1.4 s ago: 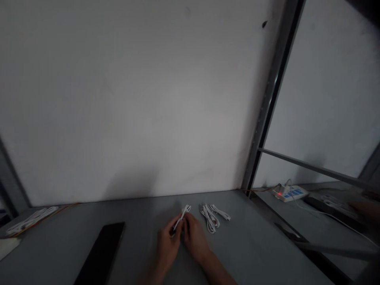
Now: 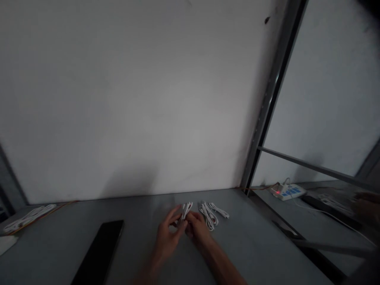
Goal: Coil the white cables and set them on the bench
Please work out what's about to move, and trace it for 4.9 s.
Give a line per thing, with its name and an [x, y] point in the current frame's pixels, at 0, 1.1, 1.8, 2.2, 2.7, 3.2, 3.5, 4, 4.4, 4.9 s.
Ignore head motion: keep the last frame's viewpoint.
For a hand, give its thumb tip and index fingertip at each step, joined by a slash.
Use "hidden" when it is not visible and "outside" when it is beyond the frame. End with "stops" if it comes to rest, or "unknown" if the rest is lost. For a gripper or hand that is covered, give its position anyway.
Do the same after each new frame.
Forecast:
coiled white cable: [185, 214] [186, 226] [175, 217] [177, 217] [180, 221] [180, 223] [177, 216] [177, 216] [179, 218] [180, 219]
left hand: [186, 220]/[183, 207] [178, 224]/[188, 220] [180, 220]/[180, 217] [181, 223]/[182, 219] [178, 225]/[182, 220] stops
right hand: [184, 214]/[186, 222] [185, 223]/[187, 226] [182, 216]/[182, 219] [181, 219]/[179, 223] [179, 222]/[180, 226] [181, 223]/[184, 226] [181, 217]/[180, 219] [182, 218]/[178, 224] [182, 220]/[180, 227] [178, 220]/[180, 231]

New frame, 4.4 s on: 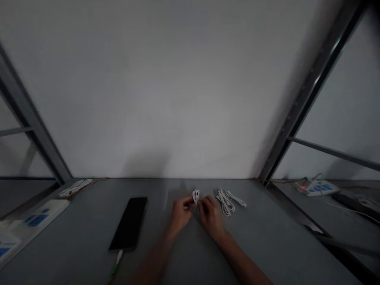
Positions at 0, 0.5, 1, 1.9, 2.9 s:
coiled white cable: [196, 199] [197, 200] [190, 196] [189, 202] [188, 205]
left hand: [195, 204]/[200, 200] [194, 203]/[201, 199] [191, 201]/[194, 200] [189, 205]/[192, 205] [187, 202]/[188, 208]
right hand: [200, 201]/[197, 207] [196, 201]/[197, 210] [193, 204]/[196, 202] [189, 211]/[190, 214] [189, 209]/[191, 214]

